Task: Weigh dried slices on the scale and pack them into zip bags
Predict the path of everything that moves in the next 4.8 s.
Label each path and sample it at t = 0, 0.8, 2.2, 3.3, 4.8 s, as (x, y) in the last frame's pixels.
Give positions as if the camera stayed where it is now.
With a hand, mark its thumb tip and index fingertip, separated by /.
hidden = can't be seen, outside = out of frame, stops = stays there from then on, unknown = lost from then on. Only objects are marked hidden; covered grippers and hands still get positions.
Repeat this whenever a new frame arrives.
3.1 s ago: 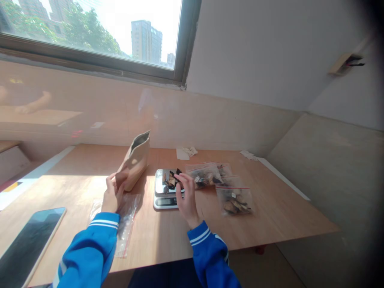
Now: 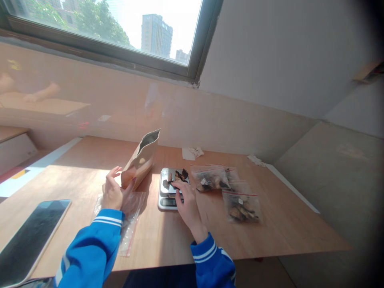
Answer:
brown paper pouch with red label: (141, 162) (152, 157) stops
clear zip bag: (129, 219) (129, 219) (136, 225) (139, 222) (151, 188)
left hand: (133, 178)/(119, 168) (128, 211)/(125, 203) (135, 190)/(113, 176) (145, 227)/(149, 212) (141, 187)/(140, 179)
right hand: (179, 192)/(172, 186) (174, 192)/(173, 191) (160, 240)/(150, 236) (157, 237)/(150, 235) (190, 191)/(186, 183)

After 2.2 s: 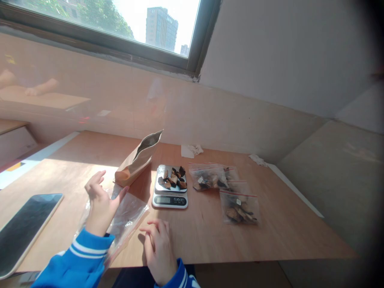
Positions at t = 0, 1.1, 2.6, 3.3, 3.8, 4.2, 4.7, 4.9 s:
clear zip bag: (126, 222) (130, 220) (144, 185) (143, 183) (145, 187) (142, 192) stops
bunch of brown dried slices: (179, 183) (179, 183) (181, 184) (175, 182) (174, 165) (148, 172) hidden hidden
left hand: (127, 187)/(105, 172) (136, 225)/(142, 209) (132, 184)/(133, 176) (135, 180)/(134, 177) (136, 182)/(138, 175) (136, 181)/(135, 172) (134, 181)/(133, 175) (134, 182)/(134, 178)
right hand: (152, 239)/(142, 234) (149, 236)/(141, 234) (184, 190)/(181, 181) (178, 183)/(172, 176) (173, 167)/(172, 159) (148, 176)/(145, 166) (166, 177)/(163, 170) (163, 181)/(161, 174)

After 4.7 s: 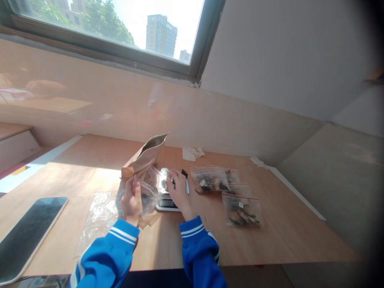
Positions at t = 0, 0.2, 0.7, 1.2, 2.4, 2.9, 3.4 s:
dark dried slice: (177, 173) (177, 173) (177, 173) (177, 173) (175, 176) (175, 182) (155, 176)
right hand: (169, 179)/(166, 172) (166, 184)/(163, 177) (170, 186)/(166, 178) (167, 186)/(163, 182) (174, 177)/(170, 171) (174, 180)/(170, 178) (152, 178)/(153, 168)

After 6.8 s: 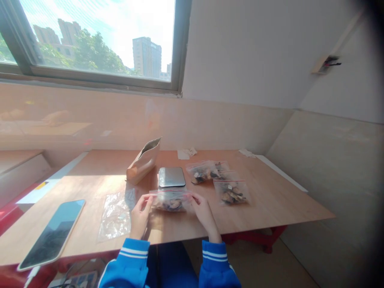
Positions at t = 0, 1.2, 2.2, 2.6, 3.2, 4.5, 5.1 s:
clear zip bag: (170, 202) (173, 205) (171, 206) (171, 205) (170, 206) (169, 209) (169, 211)
left hand: (153, 197)/(154, 197) (154, 198)/(153, 199) (156, 198)/(155, 197) (155, 198)/(154, 196) (158, 201)/(158, 198) (158, 205)/(157, 202) (162, 206)/(162, 205)
right hand: (189, 194)/(183, 194) (196, 194)/(191, 193) (190, 197)/(189, 197) (189, 197)/(188, 195) (184, 198)/(182, 197) (180, 201)/(179, 201) (177, 204)/(176, 204)

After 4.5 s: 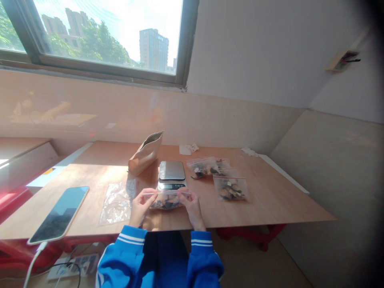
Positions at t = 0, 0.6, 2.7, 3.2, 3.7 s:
clear zip bag: (167, 199) (168, 201) (165, 200) (187, 198) (206, 176)
left hand: (157, 195)/(156, 193) (161, 197)/(161, 195) (157, 190)/(163, 194) (123, 187)/(135, 185) unknown
right hand: (179, 193)/(178, 193) (175, 195)/(175, 196) (174, 190)/(170, 196) (212, 182)/(196, 190) (218, 159)/(222, 161)

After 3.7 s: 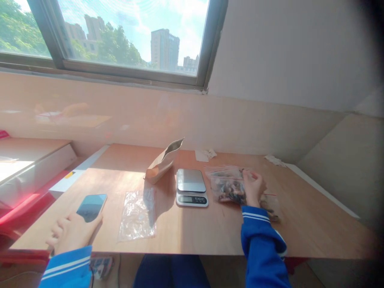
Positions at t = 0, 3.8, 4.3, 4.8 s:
pair of tan and dark dried slices: hidden (174, 167) (191, 176) (191, 183)
right hand: (245, 170)/(248, 172) (177, 174)/(169, 180) (193, 177)/(187, 177) (189, 185)/(187, 180)

